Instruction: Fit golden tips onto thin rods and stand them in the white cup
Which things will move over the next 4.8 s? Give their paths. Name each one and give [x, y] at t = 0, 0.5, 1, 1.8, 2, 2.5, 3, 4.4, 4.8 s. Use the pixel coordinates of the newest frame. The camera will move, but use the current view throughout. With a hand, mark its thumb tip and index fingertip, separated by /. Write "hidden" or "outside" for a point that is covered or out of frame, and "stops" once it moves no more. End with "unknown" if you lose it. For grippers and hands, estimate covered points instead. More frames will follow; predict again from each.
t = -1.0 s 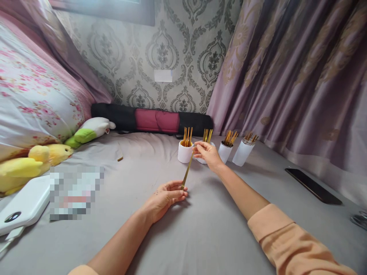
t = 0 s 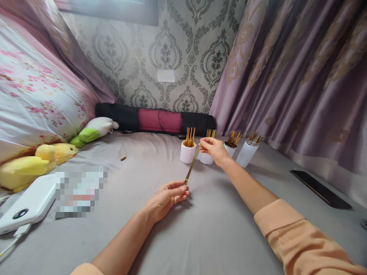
small golden fork: [192, 166] [200, 143] [204, 131] [196, 134] [195, 135] [192, 138] [193, 138] [193, 139] hidden
left hand: [185, 189]/[186, 183] [179, 181]/[182, 180] stops
right hand: [201, 141]/[201, 141] [214, 124]/[214, 124] [220, 115]/[220, 115] [203, 118]/[203, 117] [199, 120]/[198, 120] [193, 125]/[192, 125] [195, 126]/[191, 124] [199, 132]/[194, 131] [199, 135]/[195, 133]

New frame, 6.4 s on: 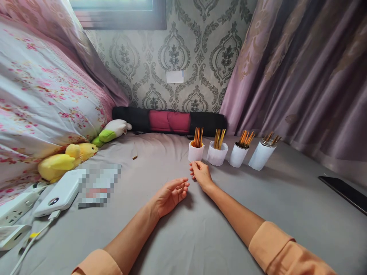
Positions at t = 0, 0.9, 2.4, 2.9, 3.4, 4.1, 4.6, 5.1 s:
small golden fork: [135, 157] [135, 157] [136, 156] [137, 152] [138, 152] [138, 151] stops
left hand: [185, 181]/[188, 179] [183, 180]/[184, 177] [135, 158]/[134, 157] [135, 157]/[136, 157] unknown

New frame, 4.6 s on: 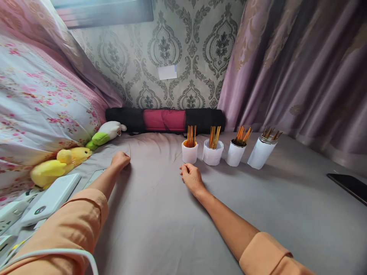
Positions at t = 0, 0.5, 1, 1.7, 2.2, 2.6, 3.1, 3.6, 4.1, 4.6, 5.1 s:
small golden fork: [130, 152] [131, 151] [132, 151] [134, 152] [133, 154] [136, 157] [146, 161] [155, 166] [161, 170] [165, 170] [169, 170]

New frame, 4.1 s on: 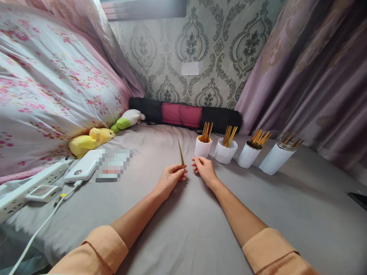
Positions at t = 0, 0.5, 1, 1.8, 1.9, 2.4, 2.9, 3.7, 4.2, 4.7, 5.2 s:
small golden fork: [182, 155] [185, 156] [189, 156] [192, 157] [192, 157] [191, 158] [191, 158] [191, 157] [193, 157] [195, 158] [198, 159]
left hand: [186, 170]/[188, 166] [187, 173]/[191, 170] [188, 175]/[193, 172] [191, 179]/[196, 176] [191, 179]/[196, 176] [192, 178]/[195, 176] [190, 178]/[193, 175] [189, 180]/[192, 172] [190, 180]/[192, 171] [191, 182]/[192, 173] [190, 182]/[192, 175]
right hand: [195, 158]/[192, 160] [193, 155]/[190, 158] [193, 154]/[189, 157] [190, 157]/[191, 157] [190, 158]/[191, 157] [190, 158]/[190, 156] [190, 159]/[189, 156] [192, 157]/[189, 154] [192, 159]/[192, 153] [197, 150]/[200, 143] [202, 144]/[208, 137]

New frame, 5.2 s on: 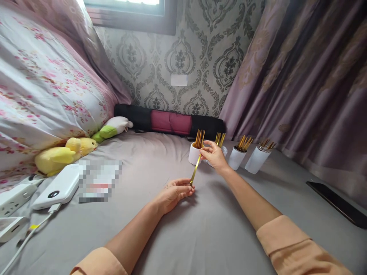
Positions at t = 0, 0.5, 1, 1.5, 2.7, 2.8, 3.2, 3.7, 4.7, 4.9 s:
small golden fork: [197, 165] [197, 166] [198, 167] [198, 164] [214, 140] [215, 137] [214, 134] [209, 134] [202, 140] [202, 140]
left hand: [193, 189]/[192, 181] [192, 190]/[192, 181] [192, 188]/[191, 182] [190, 184]/[190, 181] [186, 178]/[188, 178] stops
right hand: [200, 150]/[203, 143] [203, 149]/[204, 144] [206, 146]/[206, 145] [209, 143]/[210, 142] [230, 125]/[231, 123] [230, 123]/[232, 121] [229, 118]/[229, 117] [220, 119]/[219, 117] [203, 127]/[202, 126] [202, 129]/[201, 127]

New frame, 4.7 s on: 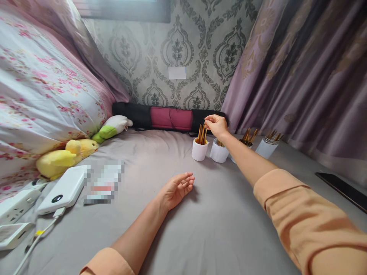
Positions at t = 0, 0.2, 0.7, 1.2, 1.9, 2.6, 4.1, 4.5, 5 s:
left hand: [190, 175]/[191, 174] [190, 175]/[191, 174] [189, 174]/[191, 174] [190, 174]/[191, 174] [187, 174]/[190, 172] [186, 177]/[186, 173] [228, 184]/[230, 180] [228, 182]/[230, 181] [228, 181]/[231, 179]
right hand: [206, 122]/[204, 120] [205, 123]/[203, 122] [202, 125]/[201, 124] [203, 125]/[200, 123] [206, 124]/[201, 123] [227, 133]/[222, 132] [277, 142]/[273, 142] [277, 140]/[274, 143] [276, 137]/[274, 140]

